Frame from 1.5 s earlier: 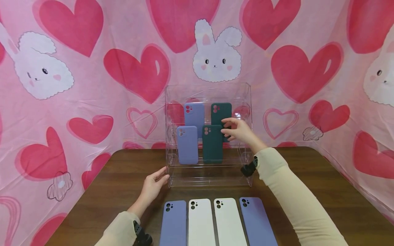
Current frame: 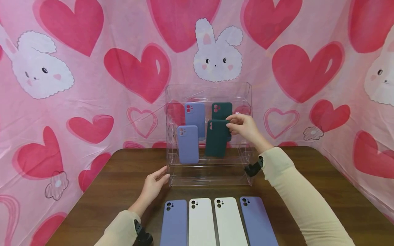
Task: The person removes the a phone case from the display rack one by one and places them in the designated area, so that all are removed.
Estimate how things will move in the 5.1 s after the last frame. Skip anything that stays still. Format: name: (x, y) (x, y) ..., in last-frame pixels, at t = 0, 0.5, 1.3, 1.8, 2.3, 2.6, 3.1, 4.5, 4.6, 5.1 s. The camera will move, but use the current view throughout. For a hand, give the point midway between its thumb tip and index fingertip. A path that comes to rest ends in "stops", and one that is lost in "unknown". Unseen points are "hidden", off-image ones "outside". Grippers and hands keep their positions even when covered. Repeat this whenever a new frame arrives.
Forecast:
dark green phone case: (217, 138) (223, 141) (241, 165) (257, 183) (278, 200) (285, 210) (287, 220) (285, 224) stops
right hand: (227, 122) (235, 124) (250, 146) (266, 162) (286, 178) (290, 188) (287, 197) (280, 179) (278, 175) (255, 156)

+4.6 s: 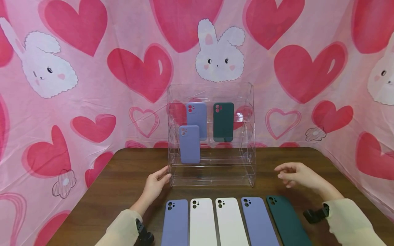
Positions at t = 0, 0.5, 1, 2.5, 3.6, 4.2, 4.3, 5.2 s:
lavender phone case: (190, 144) (190, 144) (190, 144) (189, 144) (190, 143) (199, 138) (202, 137) (235, 151)
right hand: (279, 175) (256, 156) (232, 139) (195, 131) (197, 132) (209, 125) (213, 125) (247, 136)

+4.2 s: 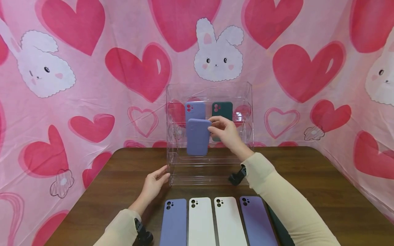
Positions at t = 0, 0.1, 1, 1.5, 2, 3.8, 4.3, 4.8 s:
lavender phone case: (198, 137) (201, 137) (233, 150) (253, 158) (269, 166) hidden hidden (311, 218)
right hand: (208, 124) (211, 124) (246, 135) (266, 141) (282, 150) unknown

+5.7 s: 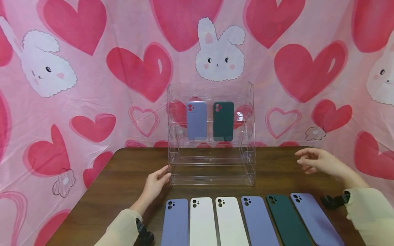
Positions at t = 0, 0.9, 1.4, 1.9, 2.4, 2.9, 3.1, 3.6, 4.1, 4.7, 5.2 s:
dark green phone case: (223, 122) (223, 122) (223, 122) (223, 122) (223, 122) (223, 122) (223, 122) (225, 120) (233, 115) (247, 121) (261, 127)
right hand: (300, 160) (272, 117) (254, 107) (241, 105) (234, 106) (232, 109) (232, 110) (235, 110) (243, 106) (259, 111) (273, 118)

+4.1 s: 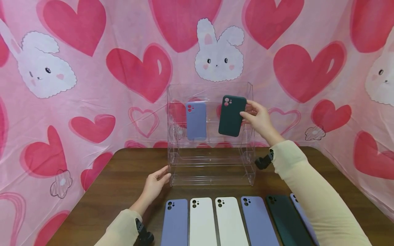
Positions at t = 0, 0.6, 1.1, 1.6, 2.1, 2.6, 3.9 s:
dark green phone case: (232, 115) (247, 121) (260, 127) (273, 134) (282, 143) (284, 154) (283, 170)
right hand: (242, 106) (258, 111) (272, 118) (287, 125) (297, 134) (297, 144) (292, 161)

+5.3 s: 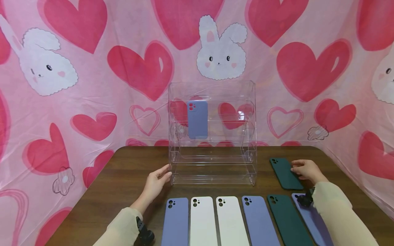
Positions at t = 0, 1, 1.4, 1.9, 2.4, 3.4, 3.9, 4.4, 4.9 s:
right hand: (295, 168) (284, 134) (269, 124) (246, 119) (229, 117) (208, 121) (205, 118) (204, 124) (209, 120)

